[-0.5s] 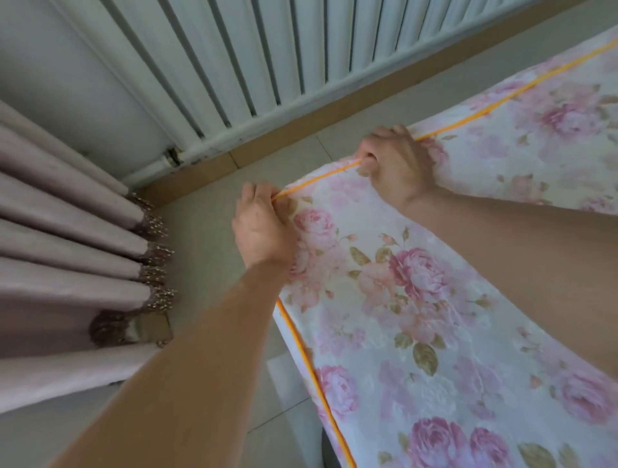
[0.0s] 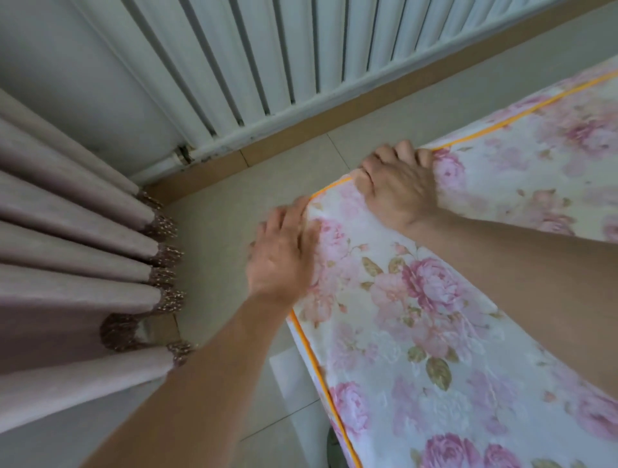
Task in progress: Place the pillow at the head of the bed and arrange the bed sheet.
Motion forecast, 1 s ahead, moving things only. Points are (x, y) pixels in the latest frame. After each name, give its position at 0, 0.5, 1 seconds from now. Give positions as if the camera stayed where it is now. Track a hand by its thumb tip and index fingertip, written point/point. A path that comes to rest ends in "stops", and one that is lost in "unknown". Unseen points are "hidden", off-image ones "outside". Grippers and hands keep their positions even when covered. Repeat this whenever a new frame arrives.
left hand: (309, 216)/(303, 196) (272, 242)/(282, 234) (261, 243)/(269, 237)
right hand: (362, 171)/(370, 173) (329, 208)/(328, 184) (306, 227)/(303, 199)

